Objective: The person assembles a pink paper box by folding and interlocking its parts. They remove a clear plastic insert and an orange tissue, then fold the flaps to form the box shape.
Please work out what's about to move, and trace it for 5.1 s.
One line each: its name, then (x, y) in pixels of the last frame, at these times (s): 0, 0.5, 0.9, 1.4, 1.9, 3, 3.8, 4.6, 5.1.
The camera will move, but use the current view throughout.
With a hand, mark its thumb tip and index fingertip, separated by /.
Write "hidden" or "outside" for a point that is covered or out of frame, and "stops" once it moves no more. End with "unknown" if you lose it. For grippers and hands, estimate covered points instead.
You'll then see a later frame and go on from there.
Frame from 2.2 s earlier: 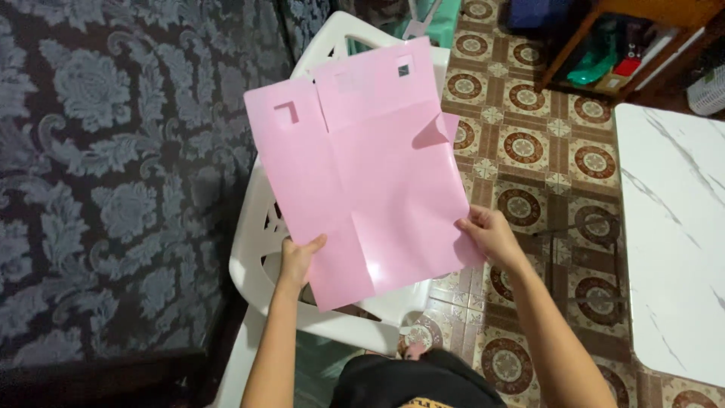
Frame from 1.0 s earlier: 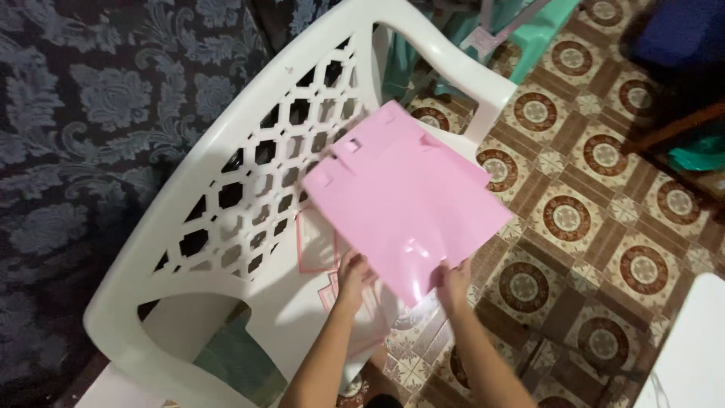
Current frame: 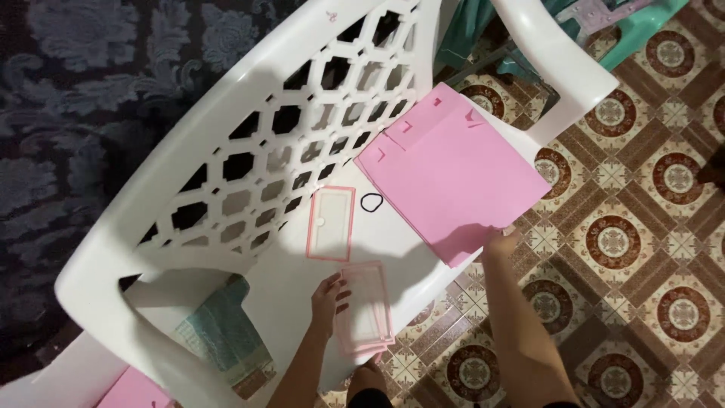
pink foldable box: hidden (119, 395) (119, 395) (119, 395) (119, 395) (106, 407) outside outside outside
left hand: (337, 283)/(340, 275) (325, 289)/(330, 276) (202, 361)/(207, 342) outside outside outside outside outside outside
right hand: (474, 240)/(484, 235) (403, 267)/(405, 255) (256, 325)/(251, 317) outside outside/(138, 401) (134, 400)/(145, 378) (134, 400)/(167, 391) outside outside

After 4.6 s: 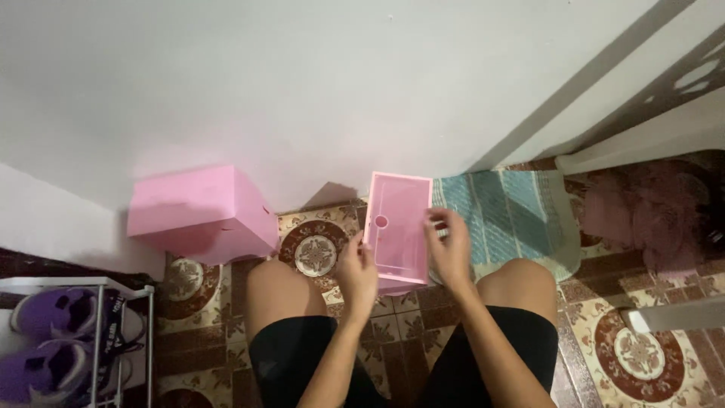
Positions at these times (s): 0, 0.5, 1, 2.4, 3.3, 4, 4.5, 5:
pink foldable box: (398, 232) (405, 233) (402, 227) (414, 217) (397, 213) (401, 215) (398, 216) (398, 223)
pink frame with clear plastic door: (399, 228) (407, 229) (418, 223) (466, 214) (438, 234) (445, 238) (461, 232) (456, 218)
left hand: (369, 250)/(364, 237) (373, 254)/(373, 246) (370, 243)/(369, 241) (380, 244)/(368, 237) (355, 228)/(336, 235) (351, 219)/(358, 207) (346, 231)/(344, 229) (404, 199)/(373, 157)
right hand: (428, 222)/(431, 214) (373, 236)/(392, 235) (451, 208)/(455, 207) (409, 232)/(412, 231) (375, 242)/(381, 233) (388, 245)/(390, 241) (418, 234)/(411, 243) (422, 265)/(428, 258)

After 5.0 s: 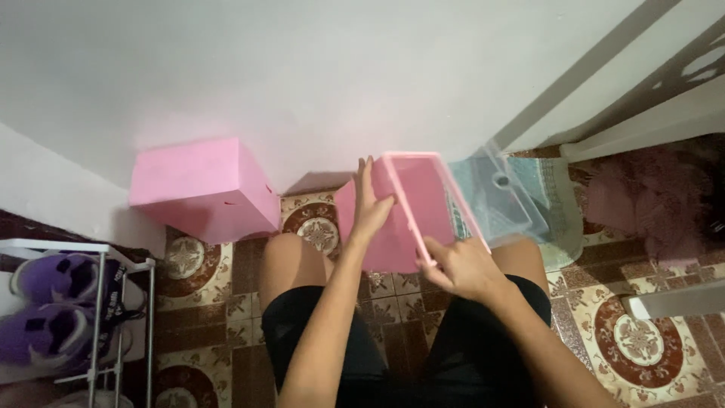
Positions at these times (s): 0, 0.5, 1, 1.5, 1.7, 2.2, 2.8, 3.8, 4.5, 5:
pink foldable box: (397, 218) (391, 219) (376, 220) (386, 224) (382, 222) (378, 234) (365, 216) (401, 200) (378, 214) (384, 211)
pink frame with clear plastic door: (453, 209) (437, 204) (489, 244) (491, 257) (476, 254) (496, 187) (489, 214) (487, 190) stops
left hand: (401, 192)/(370, 151) (365, 175)/(366, 168) (416, 229)/(411, 223) (410, 245)/(408, 231) (391, 241)/(397, 220) (331, 195)/(336, 185) (298, 203)/(301, 193) (300, 225)/(318, 215) (311, 211)/(326, 208) (342, 206)/(338, 189)
right hand: (421, 256)/(426, 250) (426, 270)/(428, 244) (432, 204)/(421, 212) (423, 227)/(418, 235) (430, 228)/(424, 238) (481, 188)/(483, 207) (462, 224)/(476, 228) (449, 198)/(465, 167) (419, 239)/(424, 175) (418, 207)/(427, 188)

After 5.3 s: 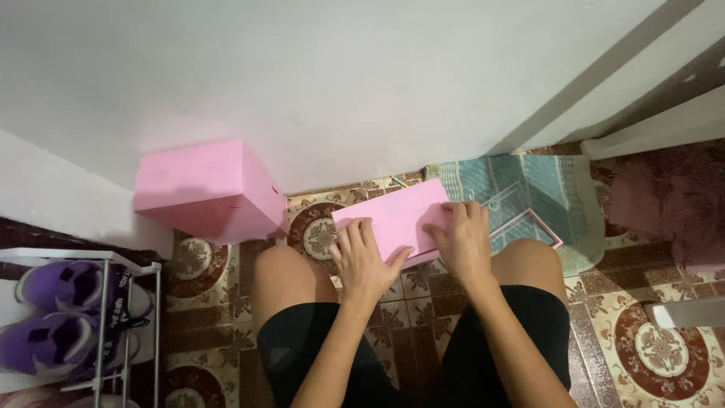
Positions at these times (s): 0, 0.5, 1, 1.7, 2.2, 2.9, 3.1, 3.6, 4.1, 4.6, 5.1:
pink foldable box: (393, 224) (395, 224) (391, 225) (382, 225) (383, 226) (384, 229) (381, 227) (393, 225) (402, 239) (404, 233) (390, 230)
left hand: (410, 249)/(366, 220) (410, 245)/(370, 220) (408, 247)/(370, 220) (412, 258)/(367, 228) (412, 258)/(366, 222) (408, 264)/(382, 218) (411, 258)/(380, 215) (399, 232)/(366, 201) (393, 273)/(364, 192) (362, 211)/(365, 215) (321, 200)/(329, 206)
right hand: (426, 228)/(447, 207) (433, 216)/(447, 207) (432, 209)/(443, 208) (426, 227)/(428, 209) (420, 222)/(427, 207) (404, 231)/(415, 217) (402, 227)/(413, 215) (415, 225)/(420, 219) (444, 249)/(448, 245) (452, 245)/(453, 242) (468, 253)/(465, 251)

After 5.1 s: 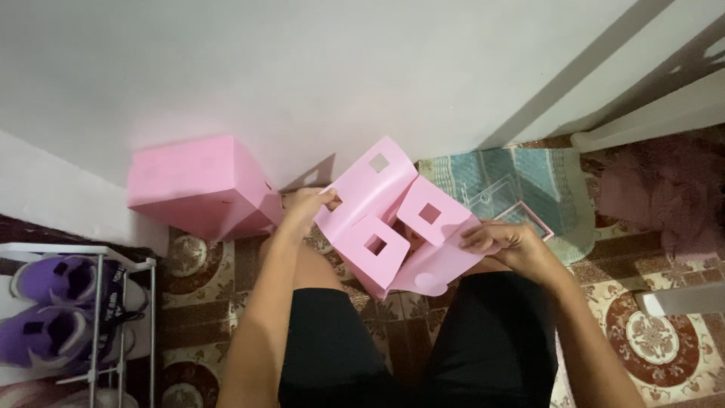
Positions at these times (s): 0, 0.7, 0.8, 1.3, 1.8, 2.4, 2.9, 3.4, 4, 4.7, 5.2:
pink foldable box: (399, 224) (406, 233) (405, 236) (403, 234) (402, 242) (406, 231) (403, 223) (405, 218) (407, 229) (410, 223) (407, 220)
left hand: (333, 190)/(340, 196) (350, 217)/(353, 222) (354, 218)/(356, 223) (346, 204)/(359, 187) (376, 224)/(380, 223) (409, 228)/(412, 210) (371, 224)/(374, 234) (327, 245)/(328, 230) (355, 248)/(356, 237) (342, 276)/(345, 262) (369, 271)/(366, 261)
right hand: (475, 252)/(472, 249) (453, 241)/(466, 245) (452, 247)/(460, 245) (446, 259)/(438, 240) (436, 261)/(423, 249) (440, 260)/(440, 228) (425, 236)/(428, 214) (500, 204)/(495, 189) (458, 229)/(453, 221) (483, 241)/(484, 205) (467, 272)/(460, 220)

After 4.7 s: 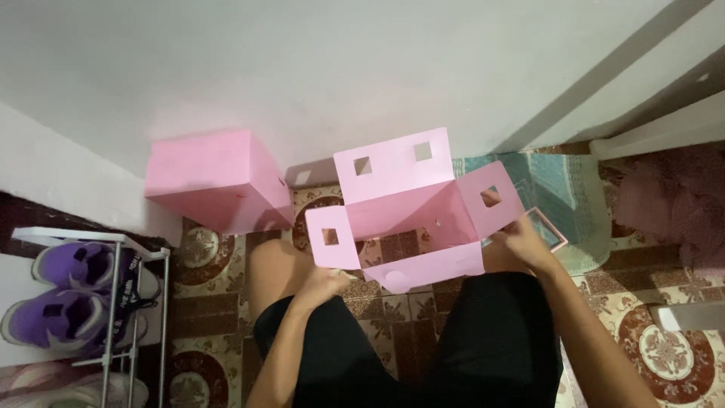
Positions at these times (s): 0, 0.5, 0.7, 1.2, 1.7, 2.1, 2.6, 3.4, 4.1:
pink foldable box: (408, 215) (405, 212) (408, 207) (404, 216) (404, 188) (401, 196) (415, 197) (426, 207) (385, 207)
left hand: (343, 271)/(345, 257) (369, 265)/(366, 255) (362, 256)/(361, 242) (339, 231)/(348, 214) (353, 222)/(353, 217) (348, 230)/(344, 215) (351, 232)/(351, 223) (358, 249)/(357, 237) (344, 233)/(298, 218)
right hand: (482, 231)/(482, 195) (467, 261)/(458, 210) (461, 230)/(476, 173) (462, 196)/(473, 170) (466, 198)/(479, 157) (464, 222)/(461, 209) (464, 217)/(468, 186) (468, 221)/(470, 204) (427, 207)/(441, 171)

